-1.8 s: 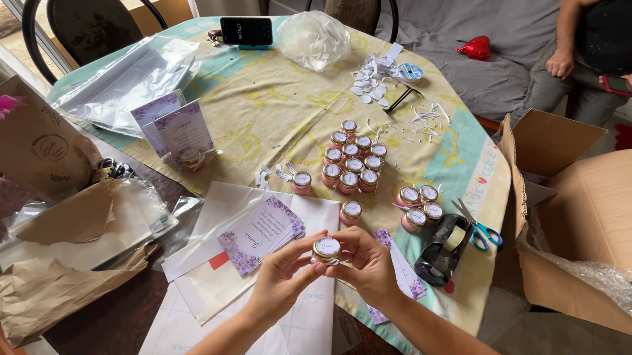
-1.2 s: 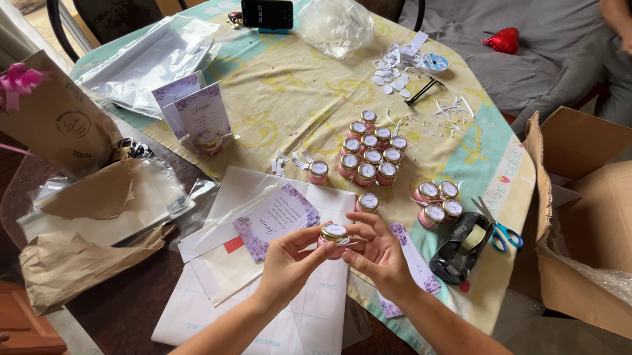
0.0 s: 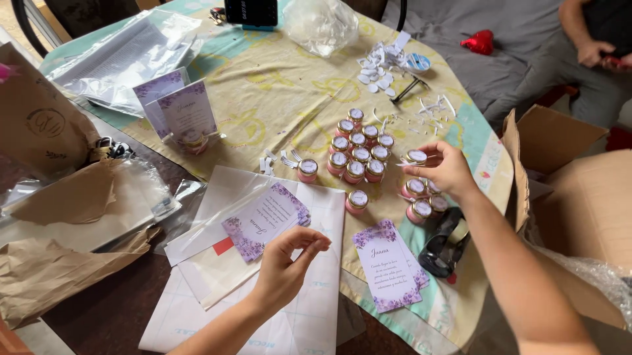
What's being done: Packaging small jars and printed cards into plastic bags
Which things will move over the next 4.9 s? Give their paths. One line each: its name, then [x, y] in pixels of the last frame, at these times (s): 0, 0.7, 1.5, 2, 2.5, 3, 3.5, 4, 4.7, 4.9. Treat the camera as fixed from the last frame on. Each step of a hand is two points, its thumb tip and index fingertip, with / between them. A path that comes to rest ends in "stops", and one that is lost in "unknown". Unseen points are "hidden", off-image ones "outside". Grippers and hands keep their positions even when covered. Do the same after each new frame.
small pink jar with gold lid: [416, 160] [394, 161] hidden hidden [404, 167] stops
small pink jar with gold lid: [374, 171] [374, 171] [377, 173] [378, 175] [353, 237] [336, 247] [356, 234] [331, 343] [353, 348] [356, 350]
left hand: [324, 242]/[328, 245] [302, 225]/[314, 237] [308, 227]/[317, 242] [303, 225]/[314, 240] [341, 262]/[331, 227] [342, 262]/[338, 245] [251, 205]/[256, 192] [284, 258]/[259, 258] [302, 265]/[292, 244] [306, 262]/[303, 255]
right hand: [403, 175]/[415, 154] [381, 177]/[375, 159] [382, 179]/[377, 167] [373, 183]/[383, 167] [348, 229]/[350, 226] [343, 258]/[333, 242] [364, 243]/[355, 221] [339, 350]/[330, 329] outside/[349, 336] outside/[352, 340]

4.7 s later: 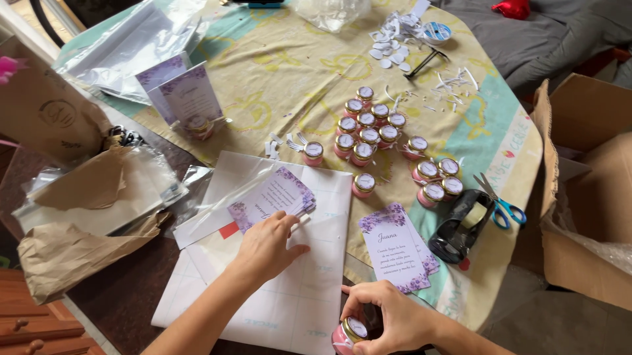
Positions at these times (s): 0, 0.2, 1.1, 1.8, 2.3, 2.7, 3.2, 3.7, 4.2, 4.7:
small pink jar with gold lid: [350, 335] [352, 338] [375, 337] [431, 319] [420, 305] [395, 233] [340, 242] stops
clear plastic bag: hidden [301, 222] [330, 235] [448, 121] [394, 133] [291, 202] [271, 213] [270, 219] [271, 220] [279, 227]
left hand: [307, 250]/[297, 230] [311, 247]/[307, 240] [337, 231]/[334, 238] [468, 91]/[449, 107] [415, 93]/[416, 86] [299, 170]/[311, 166] [275, 202]/[262, 187] [274, 205]/[279, 206] [270, 205]/[271, 193] [278, 221]/[273, 218]
right hand: [354, 346]/[348, 323] [355, 349]/[351, 326] [374, 349]/[371, 322] [438, 335]/[426, 302] [419, 311]/[418, 283] [405, 237]/[388, 216] [349, 250]/[337, 226] [344, 257]/[335, 231] stops

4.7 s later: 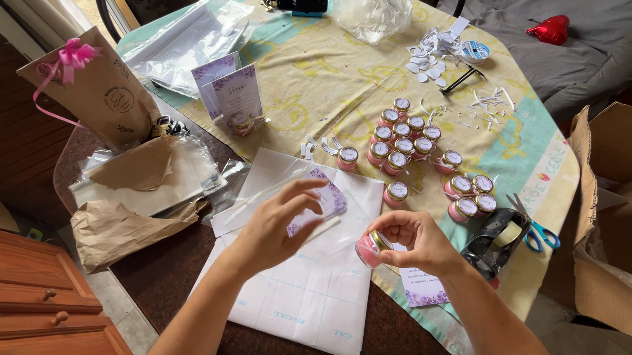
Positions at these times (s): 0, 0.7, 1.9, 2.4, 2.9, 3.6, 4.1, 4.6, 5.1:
small pink jar with gold lid: [372, 248] [374, 209] stops
clear plastic bag: [324, 223] [315, 229] [342, 263] [363, 246] [380, 206] [371, 220] [331, 211] [345, 209] [366, 233]
blue-handled scissors: [533, 225] [533, 225] [533, 225] [532, 227] [553, 229] [391, 210] [342, 199] [357, 199] [378, 223]
left hand: [323, 217]/[319, 214] [302, 213]/[304, 206] [324, 253]/[322, 252] [329, 255]/[328, 252] [342, 206]/[345, 211] [338, 223]/[341, 221] [338, 195]/[317, 129] [343, 177]/[354, 177] [366, 222]/[372, 197]
right hand: [378, 258]/[372, 232] [365, 217]/[371, 195] [360, 265]/[363, 262] [526, 243]/[559, 230] [555, 243]/[577, 233] [441, 203]/[424, 191] [368, 189]/[376, 151] [371, 184]/[376, 173] [378, 207]/[381, 201]

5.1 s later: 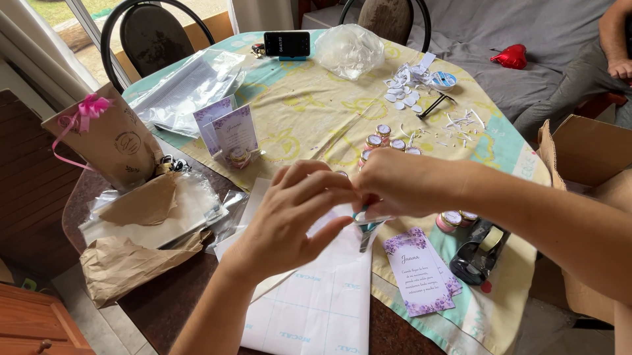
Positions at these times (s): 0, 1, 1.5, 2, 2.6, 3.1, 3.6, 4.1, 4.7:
small pink jar with gold lid: [366, 226] [366, 226] [365, 222] [370, 199] [318, 180] [327, 202] [334, 214] [341, 226] [332, 231]
clear plastic bag: [355, 232] [355, 215] [337, 208] [327, 208] [322, 209] [331, 219] [345, 217] [343, 229] [335, 232]
blue-handled scissors: [366, 225] [526, 164] [486, 187] stops
left hand: [354, 222]/[358, 201] [336, 229]/[329, 231] [316, 214]/[311, 219] [313, 215]/[295, 226] [308, 214]/[309, 216] [320, 227]/[322, 229] [343, 227]/[340, 225] [337, 252]/[339, 220] [335, 234]/[335, 226]
right hand: [367, 217]/[369, 211] [546, 169]/[559, 166] [365, 226]/[385, 221] [370, 214]/[373, 204] [325, 198]/[322, 172] [326, 209]/[331, 198] [337, 217]/[339, 205] [343, 233]/[343, 218] [324, 230]/[332, 227]

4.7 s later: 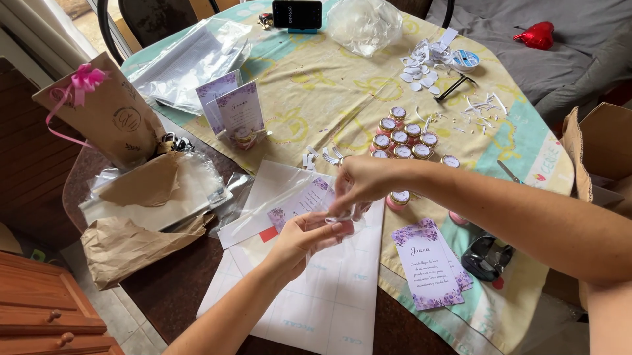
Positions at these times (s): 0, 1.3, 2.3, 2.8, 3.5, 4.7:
small pink jar with gold lid: [342, 223] [335, 257] [351, 258] [354, 262] [359, 275] [350, 274]
clear plastic bag: [344, 223] [339, 243] [358, 250] [353, 257] [359, 269] [360, 264]
left hand: [344, 225]/[344, 216] [330, 220]/[345, 226] [345, 241]/[355, 243] [340, 270]/[350, 256] [343, 284]/[334, 280] [342, 266]/[351, 256]
right hand: [333, 220]/[340, 217] [347, 232]/[337, 240] [394, 240]/[405, 238] [373, 246]/[387, 253] [381, 258]/[391, 262] [433, 266]/[426, 226]

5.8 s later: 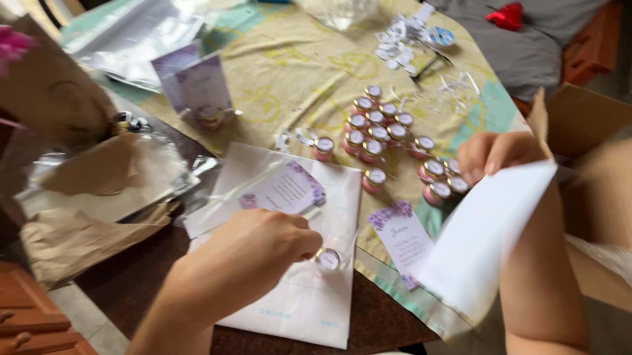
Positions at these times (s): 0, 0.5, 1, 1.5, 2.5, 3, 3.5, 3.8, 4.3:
purple floral printed card: [486, 237] [373, 208] [351, 229] [327, 217] [321, 212] [335, 231] [339, 231] [337, 226] [334, 240]
left hand: [296, 262]/[286, 269] [290, 253]/[297, 250] [294, 245]/[294, 249] [291, 246]/[290, 249] [291, 237]/[299, 234] [283, 239]/[304, 226] [286, 243]/[312, 233] [291, 241]/[312, 235] [308, 249]/[308, 221]
right hand: [505, 172]/[490, 176] [438, 195]/[447, 178] [426, 200]/[415, 198] [368, 193]/[366, 189] [350, 214]/[354, 208] [362, 218]/[368, 198] [373, 219]/[371, 202] [372, 215]/[355, 221] [357, 227]/[354, 232]

